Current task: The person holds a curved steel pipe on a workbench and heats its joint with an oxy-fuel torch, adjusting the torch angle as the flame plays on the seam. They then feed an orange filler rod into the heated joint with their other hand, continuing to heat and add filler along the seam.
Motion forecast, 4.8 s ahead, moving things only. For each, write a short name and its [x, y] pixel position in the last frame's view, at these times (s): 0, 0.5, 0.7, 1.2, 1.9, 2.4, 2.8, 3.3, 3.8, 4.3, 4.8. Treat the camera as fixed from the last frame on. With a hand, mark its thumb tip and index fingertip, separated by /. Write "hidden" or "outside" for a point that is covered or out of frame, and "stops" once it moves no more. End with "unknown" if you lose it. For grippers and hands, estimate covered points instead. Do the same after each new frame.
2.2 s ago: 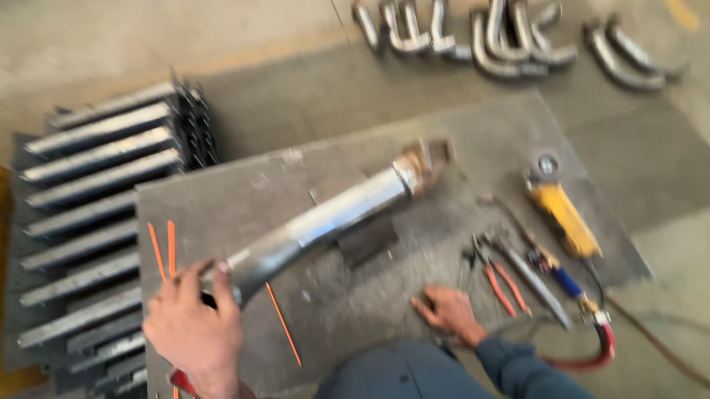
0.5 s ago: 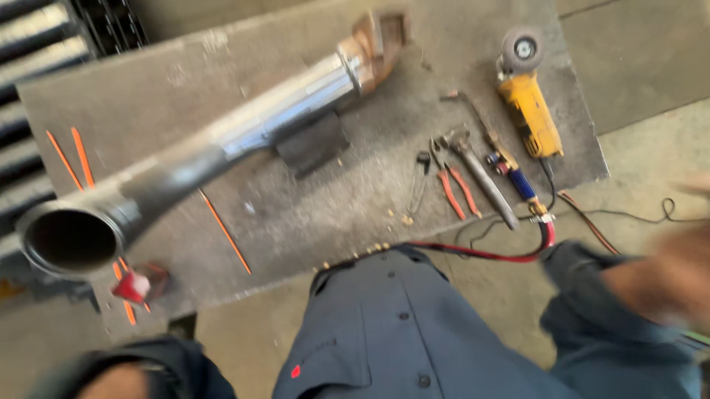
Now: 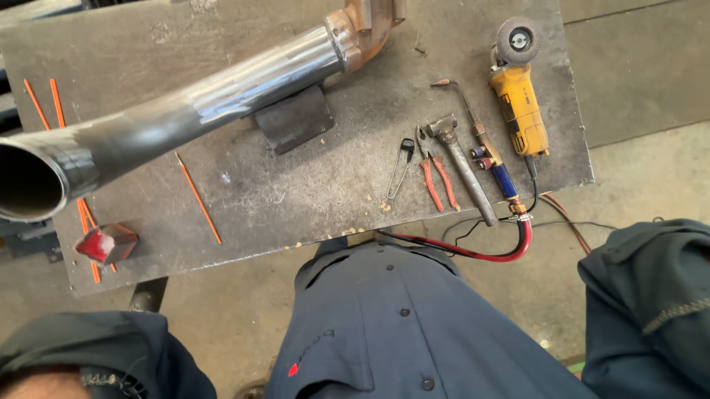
oxy-fuel torch with blue handle: [489, 153] [489, 153] [489, 153] [484, 151] [503, 179] [468, 167] [430, 144] [418, 137] [433, 138] [434, 156] [437, 159]
black wire flint striker: [401, 167] [401, 167] [401, 167] [400, 161] [327, 153] [353, 56] [361, 27] [373, 109] [381, 163] hidden hidden

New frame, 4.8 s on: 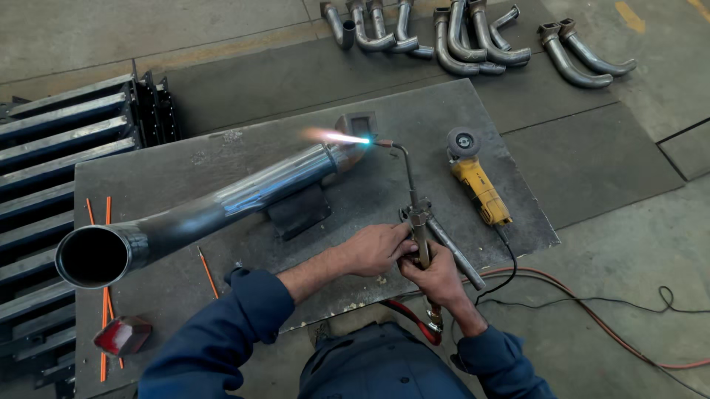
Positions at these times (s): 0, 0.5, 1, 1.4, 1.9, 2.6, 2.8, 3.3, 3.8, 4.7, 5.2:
oxy-fuel torch with blue handle: [419, 231] [424, 226] [420, 217] [399, 203] [405, 223] [399, 235] [397, 236] [401, 236] [411, 217] [413, 197] [414, 208]
small red tin of white flux powder: [122, 336] [122, 336] [122, 336] [122, 336] [122, 336] [122, 336] [122, 336] [122, 336] [122, 336] [101, 345] [125, 336]
left hand: [413, 247]/[403, 240] [417, 239]/[406, 234] [433, 330]/[428, 297] [426, 309]/[425, 288] [381, 244]/[383, 237] [384, 224]/[400, 234] [383, 227]/[399, 236] [386, 225]/[404, 235] [362, 250]/[374, 261] [100, 335]/[97, 327] [138, 334]/[136, 334]
right hand: [402, 261]/[403, 256] [405, 253]/[409, 253] [397, 239]/[407, 241] [401, 270]/[400, 263] [409, 277]/[412, 245] [398, 286]/[409, 255] [395, 288]/[409, 256] [399, 287]/[412, 256] [416, 266]/[421, 236] [421, 250]/[418, 230] [420, 259]/[420, 232]

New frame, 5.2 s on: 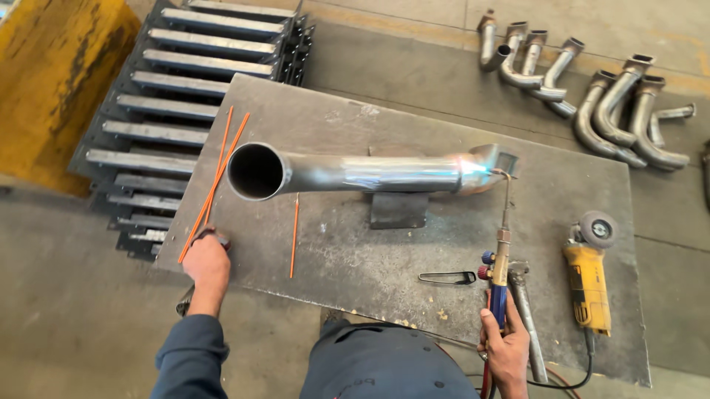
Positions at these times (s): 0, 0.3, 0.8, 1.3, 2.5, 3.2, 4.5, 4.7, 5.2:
oxy-fuel torch with blue handle: [501, 264] [502, 260] [505, 259] [507, 262] [508, 269] [502, 277] [474, 270] [472, 273] [471, 277]
left hand: [218, 239]/[215, 238] [221, 237]/[213, 229] [222, 243]/[218, 242] [223, 232]/[220, 227] [276, 250]/[276, 251] [401, 314]/[400, 313] [398, 302]/[399, 302] stops
right hand: [484, 313]/[495, 288] [483, 311]/[497, 284] [488, 309]/[503, 284] [489, 313]/[505, 287] [493, 321]/[508, 294] [481, 326]/[504, 299] [451, 314]/[472, 299] [447, 318]/[470, 302] [446, 320]/[467, 306]

